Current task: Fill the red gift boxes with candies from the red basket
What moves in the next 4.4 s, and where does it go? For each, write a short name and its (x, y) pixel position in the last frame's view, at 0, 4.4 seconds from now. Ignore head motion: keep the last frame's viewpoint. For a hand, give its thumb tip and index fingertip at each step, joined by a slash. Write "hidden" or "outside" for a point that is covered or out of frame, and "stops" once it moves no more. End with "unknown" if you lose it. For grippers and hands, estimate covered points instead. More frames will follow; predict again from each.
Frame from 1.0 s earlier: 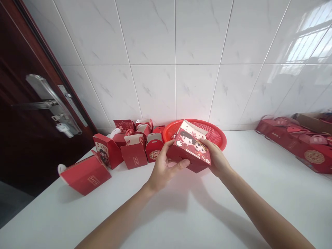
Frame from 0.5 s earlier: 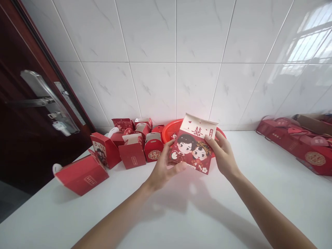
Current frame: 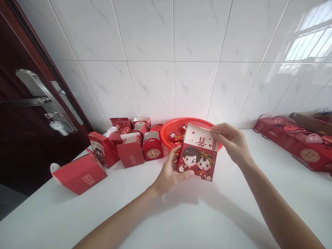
red and cream gift box with cartoon couple: (199, 153) (288, 147)
red gift box with rounded handle flaps: (80, 174) (167, 186)
left hand: (194, 172)/(184, 148) (159, 171)/(167, 168)

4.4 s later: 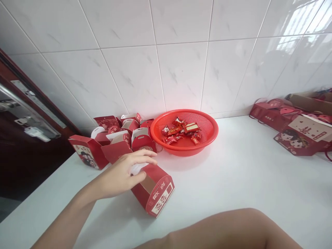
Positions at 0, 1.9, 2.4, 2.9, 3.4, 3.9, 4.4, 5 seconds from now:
red gift box with rounded handle flaps: (152, 189) (162, 193) (162, 182) (167, 182) (167, 183) (167, 186) (168, 180) (169, 178)
left hand: (147, 171)/(157, 167) (154, 192)/(174, 168) (149, 175)/(159, 151) (154, 181)/(160, 148) (155, 188)/(159, 147) (152, 191)/(163, 151) (160, 173)/(163, 148) (155, 135)/(157, 134)

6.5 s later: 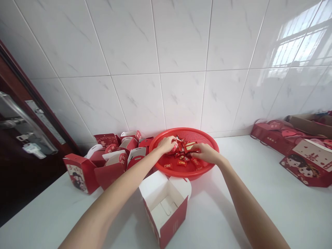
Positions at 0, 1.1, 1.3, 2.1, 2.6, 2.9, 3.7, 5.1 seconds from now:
left hand: (175, 143)/(177, 141) (189, 154)/(191, 150) (184, 165)/(187, 161) (173, 163)/(182, 162) (184, 155)/(182, 153) (193, 148)/(189, 149) (196, 143)/(194, 140) (181, 155)/(189, 155)
right hand: (192, 154)/(189, 156) (190, 152)/(196, 149) (195, 151)/(200, 147) (195, 152)/(195, 148) (193, 150)/(193, 148) (194, 145)/(195, 141) (195, 143)/(193, 139) (193, 143)/(194, 138)

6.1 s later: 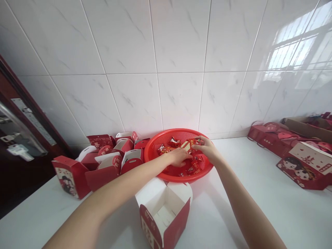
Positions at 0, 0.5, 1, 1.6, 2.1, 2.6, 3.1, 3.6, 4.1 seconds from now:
red candy packet with cream stripe: (185, 146) (185, 146) (185, 146) hidden hidden (186, 149) (185, 161) hidden hidden
left hand: (183, 164)/(192, 162) (180, 165)/(189, 159) (180, 166)/(186, 164) (187, 144)/(190, 146) (190, 143)/(191, 141) (183, 155)/(183, 155) (180, 142)/(178, 141) (176, 143)/(174, 143) (178, 148)/(176, 146)
right hand: (191, 146)/(192, 140) (191, 146)/(192, 140) (191, 146)/(191, 139) (192, 141)/(194, 139) (191, 141)/(193, 139) (195, 137)/(197, 136) stops

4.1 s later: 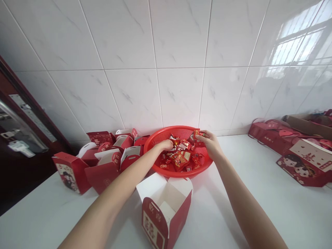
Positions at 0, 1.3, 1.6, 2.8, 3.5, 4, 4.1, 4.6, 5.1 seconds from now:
red gift box with rounded handle flaps: (165, 212) (165, 212) (165, 212) (165, 212) (165, 212) (165, 227) (166, 227) (164, 233) (164, 234)
handful of red-wrapped candies: (196, 136) (196, 137) (188, 142) (182, 166) (175, 170) (178, 169) (177, 170) (164, 208) (161, 233)
gold-wrapped candy: (173, 143) (176, 135) (163, 137) (155, 171) (158, 182) hidden hidden hidden hidden
left hand: (178, 145)/(176, 143) (182, 135)/(181, 134) (168, 131)/(170, 130) (163, 160)/(168, 160) (167, 178)/(170, 177) (155, 235)/(165, 230) (150, 237)/(160, 243) outside outside
right hand: (194, 135)/(196, 134) (193, 135)/(195, 134) (184, 143)/(185, 141) (173, 175)/(171, 175) (168, 179)/(160, 173) (168, 173)/(167, 169) (167, 174)/(165, 171) (162, 217)/(158, 211) (175, 215)/(170, 217)

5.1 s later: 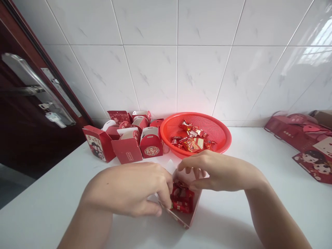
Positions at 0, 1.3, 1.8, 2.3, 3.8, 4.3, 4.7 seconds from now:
red gift box with rounded handle flaps: (181, 199) (175, 179) (177, 181) (180, 182) (183, 187) stops
left hand: (157, 212)/(169, 223) (157, 175)/(172, 153) unknown
right hand: (193, 185)/(188, 185) (189, 185)/(201, 173) (190, 177)/(195, 169) (189, 179)/(185, 176) (188, 199)/(188, 174) stops

